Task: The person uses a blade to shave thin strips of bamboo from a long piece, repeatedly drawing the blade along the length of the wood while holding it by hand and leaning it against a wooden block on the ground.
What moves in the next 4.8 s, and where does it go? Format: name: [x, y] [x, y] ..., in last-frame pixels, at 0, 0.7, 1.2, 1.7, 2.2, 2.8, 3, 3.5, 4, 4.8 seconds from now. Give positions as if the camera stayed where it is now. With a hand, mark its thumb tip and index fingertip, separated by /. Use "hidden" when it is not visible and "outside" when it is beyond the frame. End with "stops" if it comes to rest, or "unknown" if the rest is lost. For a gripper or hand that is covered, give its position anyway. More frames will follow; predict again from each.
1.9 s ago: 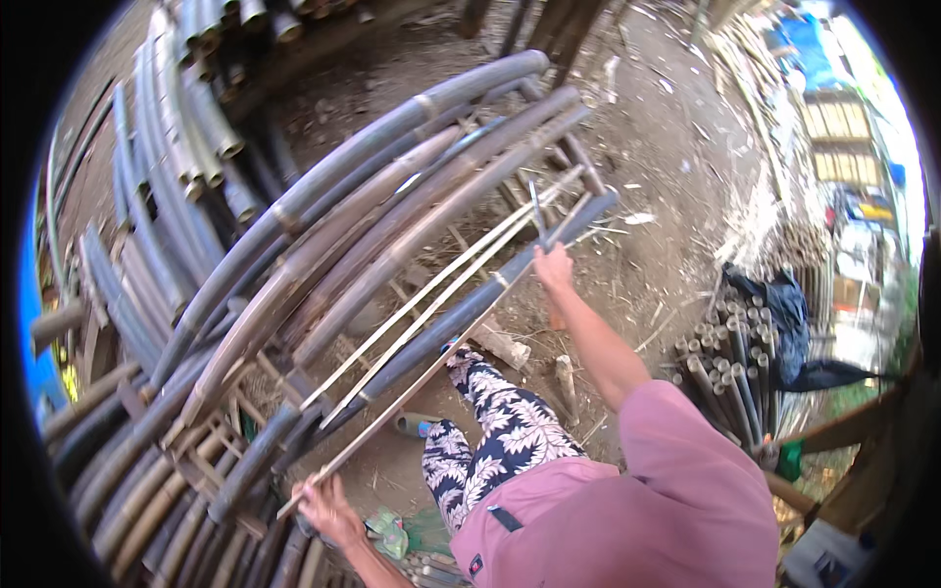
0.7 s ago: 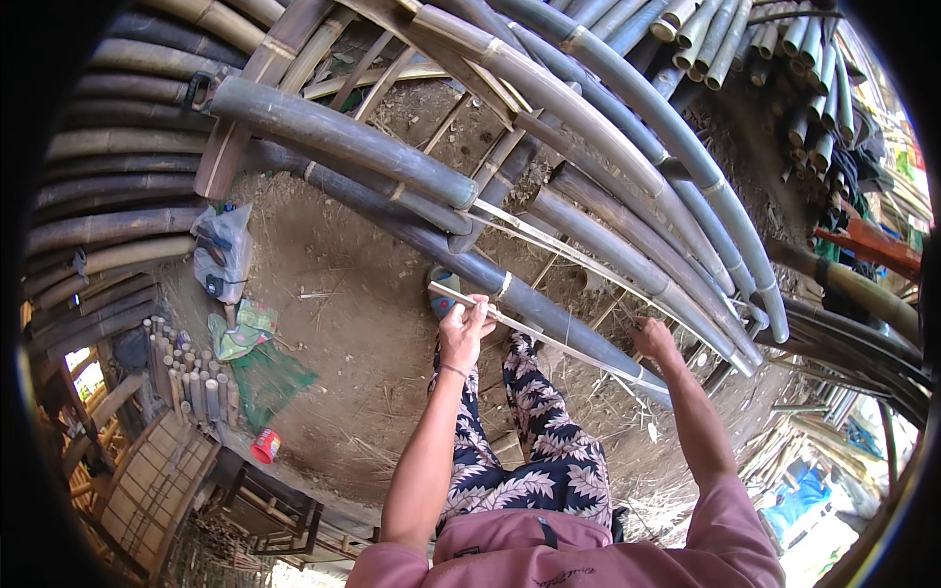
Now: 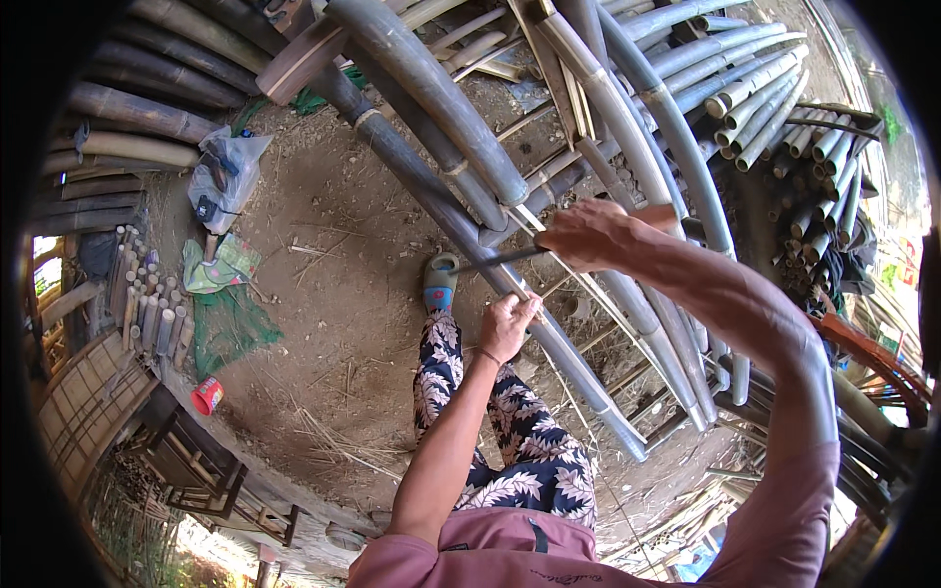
machete with wooden handle: [537, 251] [550, 252] [578, 336] [580, 339] [589, 435] [606, 460] [592, 494] [484, 497] [469, 453] [509, 425]
thin bamboo strip: [566, 345] [562, 350] [564, 345] [561, 343] [576, 361] [577, 376] [579, 400] [648, 353] [619, 444] [562, 415]
left hand: [532, 297]/[535, 298] [535, 304]/[525, 297] [518, 280]/[490, 258] [510, 279]/[477, 263] [522, 326]/[530, 293] [567, 367]/[557, 359] [585, 407]/[576, 397] [629, 365]/[613, 359] [652, 438]/[646, 443] [572, 417]/[556, 416]
right hand: [555, 228]/[554, 227] [572, 259]/[563, 249] [575, 364]/[577, 344] [573, 365]/[574, 345] [575, 449]/[599, 437] [589, 462]/[605, 463] [584, 488]/[594, 491] [484, 494]/[486, 494] [464, 457]/[467, 451] [493, 430]/[491, 431]

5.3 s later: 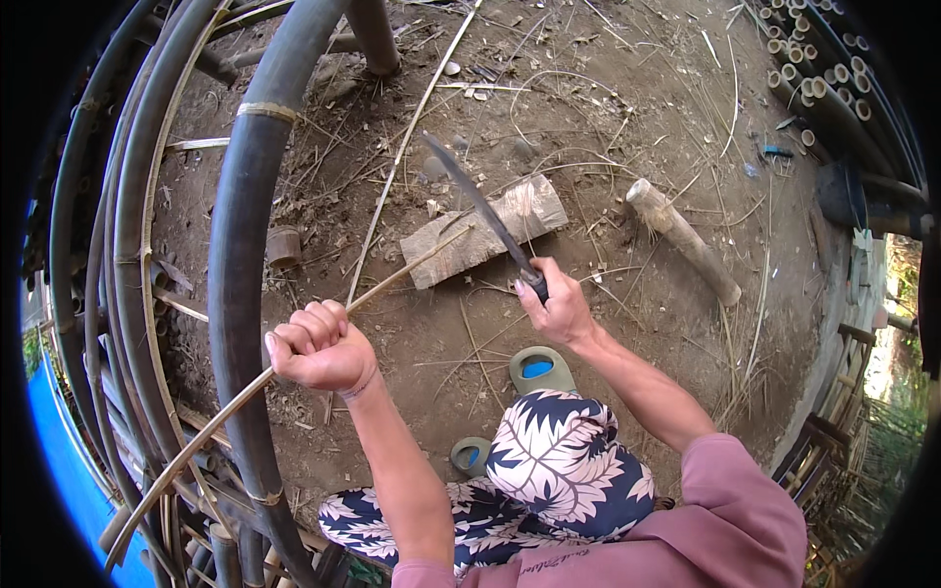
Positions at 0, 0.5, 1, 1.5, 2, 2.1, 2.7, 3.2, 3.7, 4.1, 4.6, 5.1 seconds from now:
machete with wooden handle: [497, 228] [545, 196] outside outside outside outside [342, 50] [276, 90] [297, 100] [380, 44] [504, 57] hidden
thin bamboo strip: [257, 360] [218, 367] [255, 159] [284, 195] [269, 195] [255, 179] [307, 213] [302, 199] [311, 203] [299, 145] stops
long flat bamboo strip: [148, 220] [148, 220] [148, 220] [148, 220] [148, 220] [148, 220] [148, 220] [148, 220] [148, 220] [148, 220] [156, 210] [91, 501]
right hand: [520, 284]/[530, 269] [551, 254]/[560, 241] [364, 17]/outside [368, 27]/outside [372, 12]/outside [368, 3]/outside [376, 86]/[335, 33] [342, 147]/[317, 88] [362, 157]/[334, 90] [430, 128]/[417, 51] [532, 157]/[541, 90] unknown

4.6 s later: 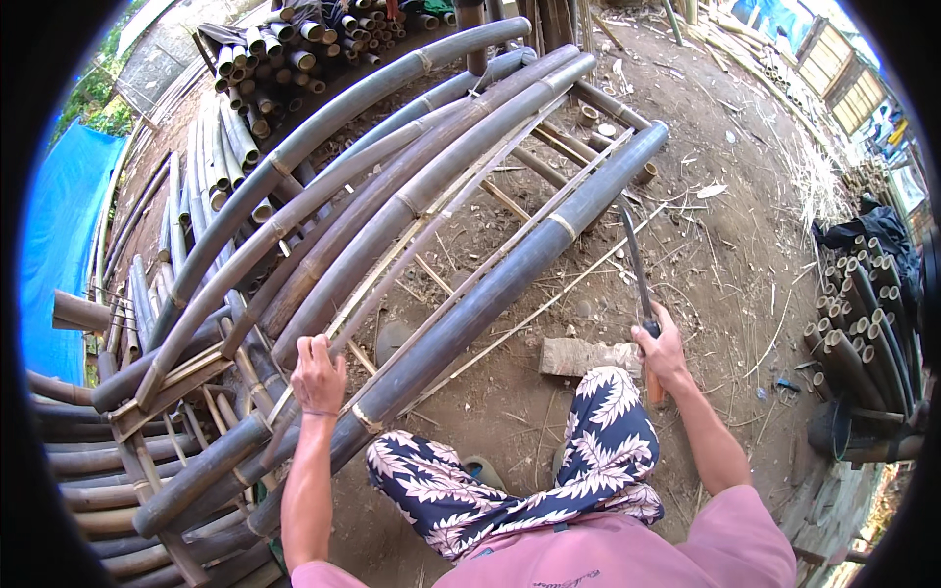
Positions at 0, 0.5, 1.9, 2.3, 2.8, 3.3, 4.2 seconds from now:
machete with wooden handle: [641, 287] [510, 175] hidden hidden hidden [508, 316] [575, 279]
long flat bamboo strip: [434, 223] [507, 332] [248, 338] [276, 378] [287, 385] [269, 318] [520, 257]
left hand: [335, 358]/[327, 344] [349, 345]/[337, 324] unknown
right hand: [635, 330]/[647, 305] [577, 244]/[552, 199] unknown

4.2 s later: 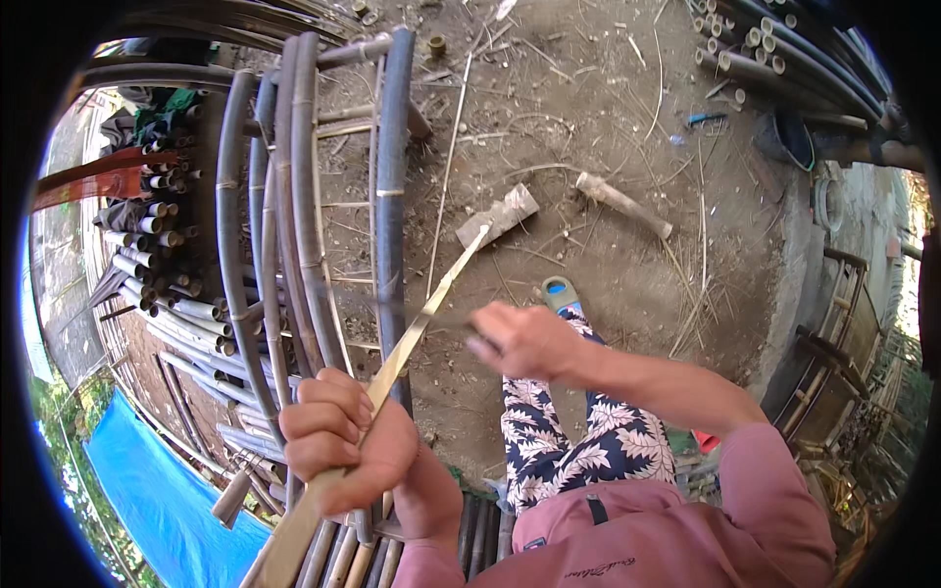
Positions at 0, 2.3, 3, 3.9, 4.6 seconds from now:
machete with wooden handle: [434, 320] [502, 234] [579, 137] [353, 491] [251, 172]
long flat bamboo strip: [400, 353] [437, 272] [521, 382] [295, 416] [407, 368]
left hand: [311, 529]/[336, 451] [350, 381]/[371, 368] [512, 485]/[489, 466] [416, 533]/[420, 509] [469, 581]/[468, 571]
right hand: [490, 337]/[498, 321] [520, 256]/[521, 250] [542, 195]/[550, 223] [388, 529]/[414, 460] [370, 311]/[496, 191]

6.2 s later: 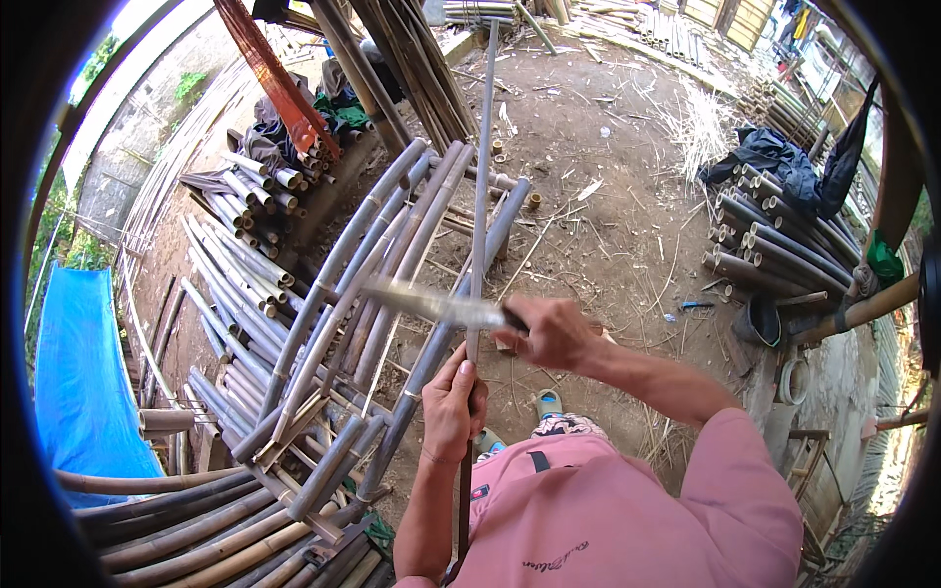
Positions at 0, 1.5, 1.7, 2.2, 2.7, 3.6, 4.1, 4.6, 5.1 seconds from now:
machete with wooden handle: [468, 312] [567, 161] [548, 202] [659, 109] [491, 296] [578, 180] [598, 146] [472, 298] [487, 248]
long flat bamboo strip: [478, 272] [534, 288] [531, 282] [541, 310] [490, 273] [542, 312] [551, 318] [473, 276] [479, 304]
left hand: [469, 362]/[473, 338] [455, 512]/[457, 488] [455, 515]/[457, 491] [451, 535]/[458, 517] [486, 366]/[490, 350] [476, 524]/[482, 506] [463, 542]/[467, 526] [463, 377]/[470, 359] [473, 403]/[480, 383]
right hand: [492, 337]/[517, 319] [592, 197]/[601, 201] [581, 229]/[589, 219] [657, 113]/[665, 138] [510, 320]/[540, 304] [593, 216]/[612, 224] [614, 168]/[627, 183] [497, 326]/[523, 309] [501, 276]/[531, 273]

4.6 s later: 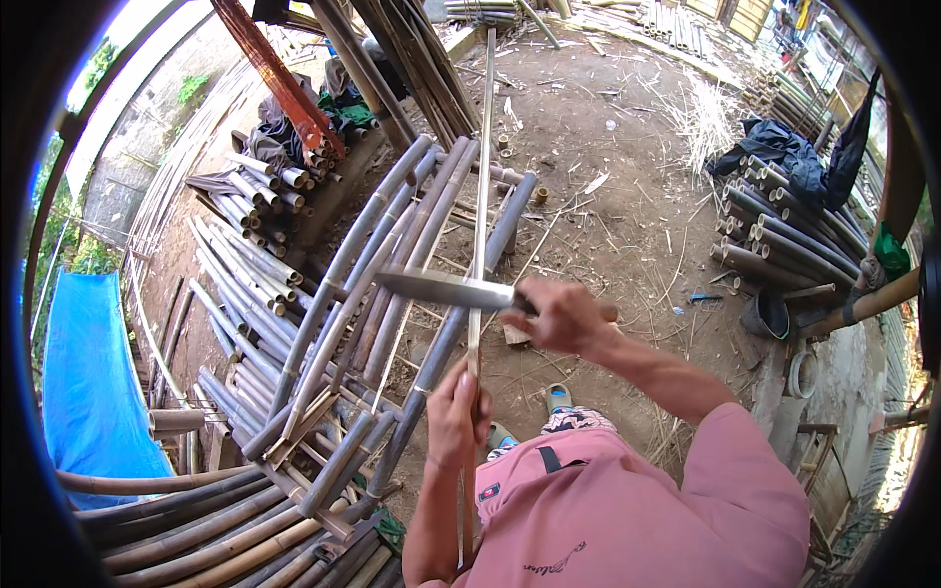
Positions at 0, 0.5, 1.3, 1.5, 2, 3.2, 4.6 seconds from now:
machete with wooden handle: [478, 294] [491, 244] [483, 302] [492, 232] [597, 119] [581, 274] [645, 272]
long flat bamboo strip: [478, 272] [485, 300] [489, 332] [496, 325] [516, 340] [560, 325] [612, 334]
left hand: [470, 373]/[476, 355] [480, 400]/[487, 379] [471, 519]/[475, 497] [468, 525]/[479, 515] [456, 573]/[464, 556] [511, 467]/[509, 436] [430, 580]/[400, 562]
right hand: [502, 322]/[529, 305] [506, 272]/[537, 268] [518, 276]/[537, 266] [524, 248]/[541, 248] [591, 124]/[604, 144] [565, 293]/[567, 299] [625, 290]/[628, 302]

